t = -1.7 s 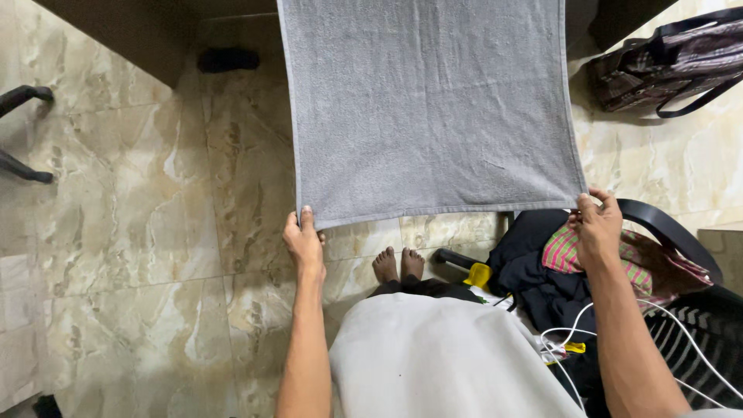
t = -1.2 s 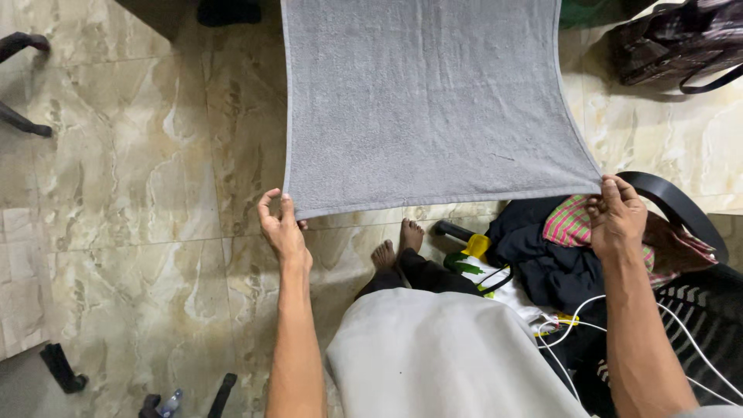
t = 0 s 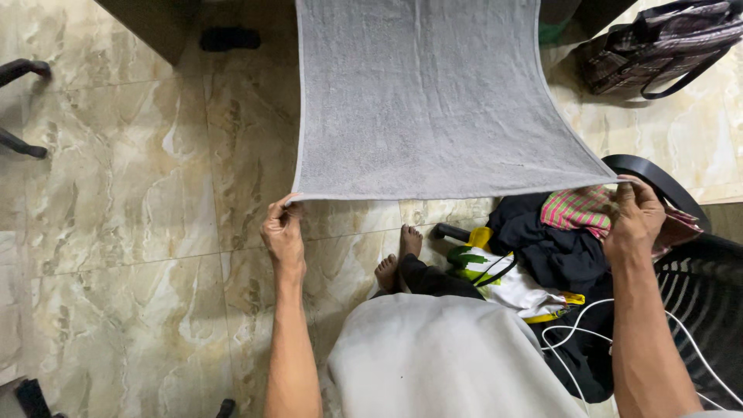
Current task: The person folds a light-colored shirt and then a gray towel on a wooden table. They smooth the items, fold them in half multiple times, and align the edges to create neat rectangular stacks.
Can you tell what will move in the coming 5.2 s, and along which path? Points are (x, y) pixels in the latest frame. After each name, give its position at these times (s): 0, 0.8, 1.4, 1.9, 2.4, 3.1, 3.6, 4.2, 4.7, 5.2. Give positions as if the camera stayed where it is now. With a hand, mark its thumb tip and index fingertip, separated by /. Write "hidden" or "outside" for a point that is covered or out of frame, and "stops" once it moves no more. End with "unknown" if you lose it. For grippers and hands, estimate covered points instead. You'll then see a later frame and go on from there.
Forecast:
gray towel: (432, 93) (409, 47) outside outside outside outside outside outside outside outside
left hand: (298, 200)/(299, 194) (190, 83)/(206, 81) outside outside unknown
right hand: (625, 181)/(624, 177) (741, 63)/(738, 62) outside outside unknown

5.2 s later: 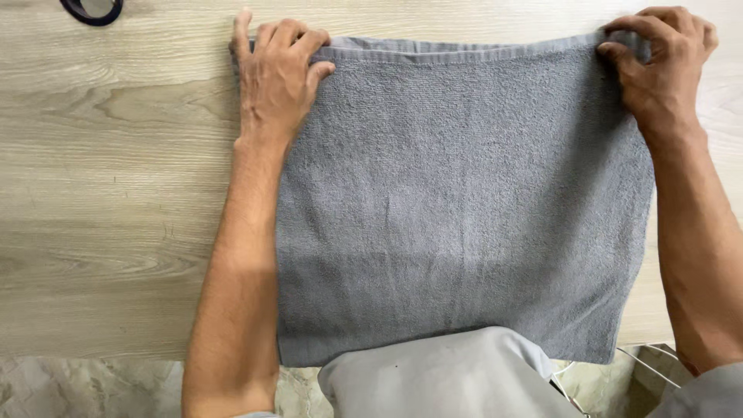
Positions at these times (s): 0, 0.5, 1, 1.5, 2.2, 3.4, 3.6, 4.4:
gray towel: (453, 195) (457, 194) (449, 208) (444, 202) (433, 245) (434, 219) (436, 223) (422, 214)
left hand: (332, 67)/(327, 40) (317, 46)/(310, 47) (354, 149)/(317, 112) (347, 117)/(303, 76) (296, 273)/(258, 255) (279, 295)/(282, 298) (259, 305)/(273, 305) (284, 309)/(271, 295)
right hand: (614, 56)/(618, 35) (641, 38)/(643, 33) (539, 154)/(590, 106) (541, 107)/(590, 59) (595, 247)/(628, 226) (614, 243)/(608, 246) (636, 268)/(625, 265) (582, 270)/(585, 255)

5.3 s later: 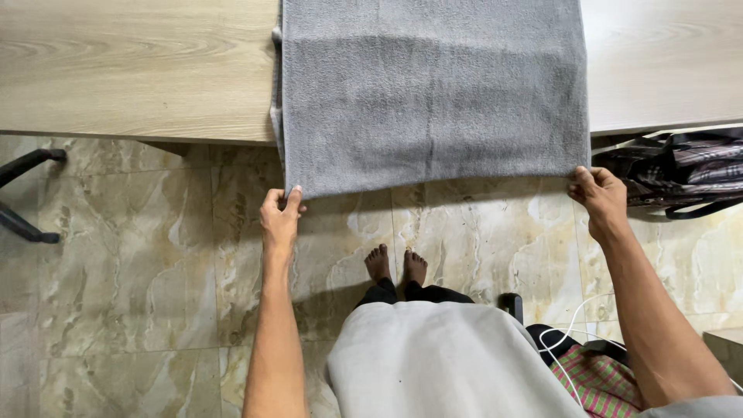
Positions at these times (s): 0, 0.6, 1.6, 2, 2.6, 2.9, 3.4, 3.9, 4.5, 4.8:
gray towel: (432, 87) (441, 103) (455, 188) (452, 189) (462, 158) (454, 164) (454, 150) (467, 89) (471, 37) (464, 25)
left hand: (298, 187)/(296, 198) (317, 206)/(308, 197) (310, 146)/(312, 148) (316, 146)/(308, 140) (315, 151)/(310, 146) (312, 143)/(304, 142) (303, 121)/(300, 126) (288, 69)/(267, 50) (296, 6)/outside outside
right hand: (579, 166)/(578, 171) (587, 186)/(590, 177) (653, 142)/(656, 142) (631, 151)/(634, 146) (612, 155)/(614, 151) (618, 145)/(617, 141) (648, 118)/(651, 118) (647, 88)/(717, 37) (656, 44)/outside outside

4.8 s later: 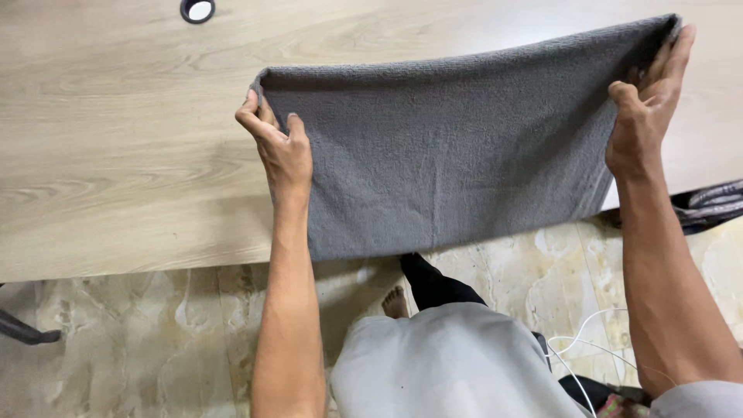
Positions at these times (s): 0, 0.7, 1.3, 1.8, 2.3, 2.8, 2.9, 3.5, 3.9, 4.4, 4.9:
gray towel: (447, 151) (448, 155) (449, 153) (452, 129) (446, 118) (446, 115) (448, 113) (443, 118) (419, 119) (399, 111) (419, 115)
left hand: (292, 116)/(259, 93) (299, 76)/(269, 60) (335, 80)/(292, 42) (375, 146)/(339, 115) (369, 95)/(336, 66) (352, 155)/(319, 131) (353, 155)/(320, 132) (324, 175)/(289, 161) (330, 197)/(295, 180) (320, 215)/(289, 203) (338, 215)/(306, 201)
right hand: (614, 107)/(690, 42) (579, 57)/outside (548, 51)/(592, 1) (560, 124)/(596, 89) (545, 73)/(578, 40) (563, 121)/(598, 91) (567, 123)/(601, 92) (597, 151)/(622, 144) (574, 164)/(587, 170) (561, 168)/(560, 170) (575, 199)/(589, 197)

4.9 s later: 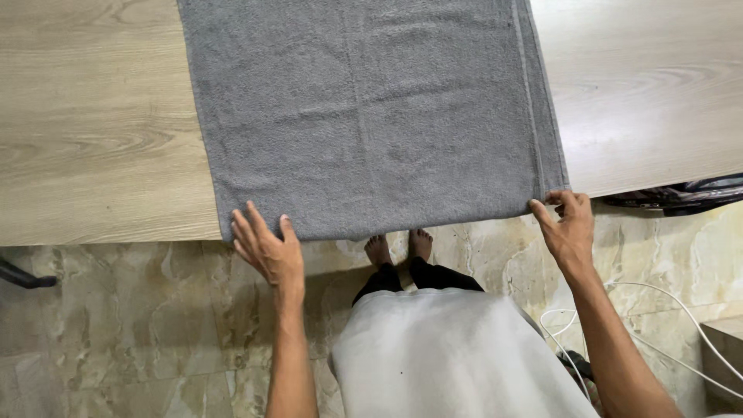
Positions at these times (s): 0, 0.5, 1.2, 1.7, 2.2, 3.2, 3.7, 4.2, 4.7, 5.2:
gray towel: (371, 110) (352, 124) (338, 123) (360, 122) (372, 130) (354, 129) (368, 133) (374, 132) (372, 110) (364, 115)
left hand: (288, 218)/(251, 205) (446, 240)/(442, 219) (270, 245)/(248, 251) (244, 222)/(220, 226) (242, 223)/(242, 222) (218, 227)/(218, 225) (220, 220)/(227, 219) (224, 225)/(232, 220) (245, 224)/(247, 222) (238, 225)/(243, 221)
right hand: (533, 202)/(547, 199) (522, 199)/(519, 196) (515, 189)/(521, 183) (513, 175)/(535, 139) (523, 193)/(541, 164) (507, 195)/(523, 187) (536, 181)/(531, 194) (573, 167)/(564, 175) (548, 185)/(566, 182) (540, 173)/(539, 184)

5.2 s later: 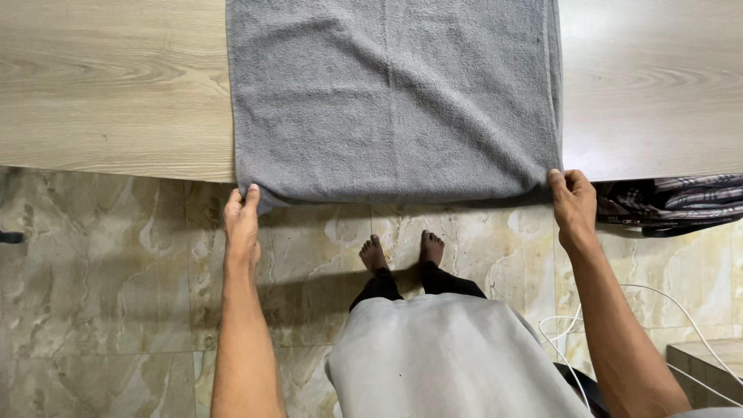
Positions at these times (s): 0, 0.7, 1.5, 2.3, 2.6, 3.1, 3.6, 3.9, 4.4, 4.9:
gray towel: (395, 95) (371, 88) (372, 75) (380, 83) (381, 79) (373, 75) (368, 72) (378, 64) (422, 62) (433, 79)
left hand: (254, 187)/(259, 186) (323, 167)/(301, 144) (383, 155)/(355, 136) (395, 157)/(364, 137) (426, 160)/(398, 131) (446, 160)/(420, 130) (435, 164)/(414, 138) (369, 140)/(340, 123) (373, 126)/(339, 105) (425, 56)/(414, 18)
right hand: (552, 171)/(549, 183) (534, 162)/(530, 162) (513, 63)/(519, 67) (543, 67)/(541, 72) (530, 78)/(530, 83) (457, 115)/(465, 71) (514, 78)/(537, 41) (463, 58)/(479, 12) (537, 1)/outside (435, 43)/(445, 2)

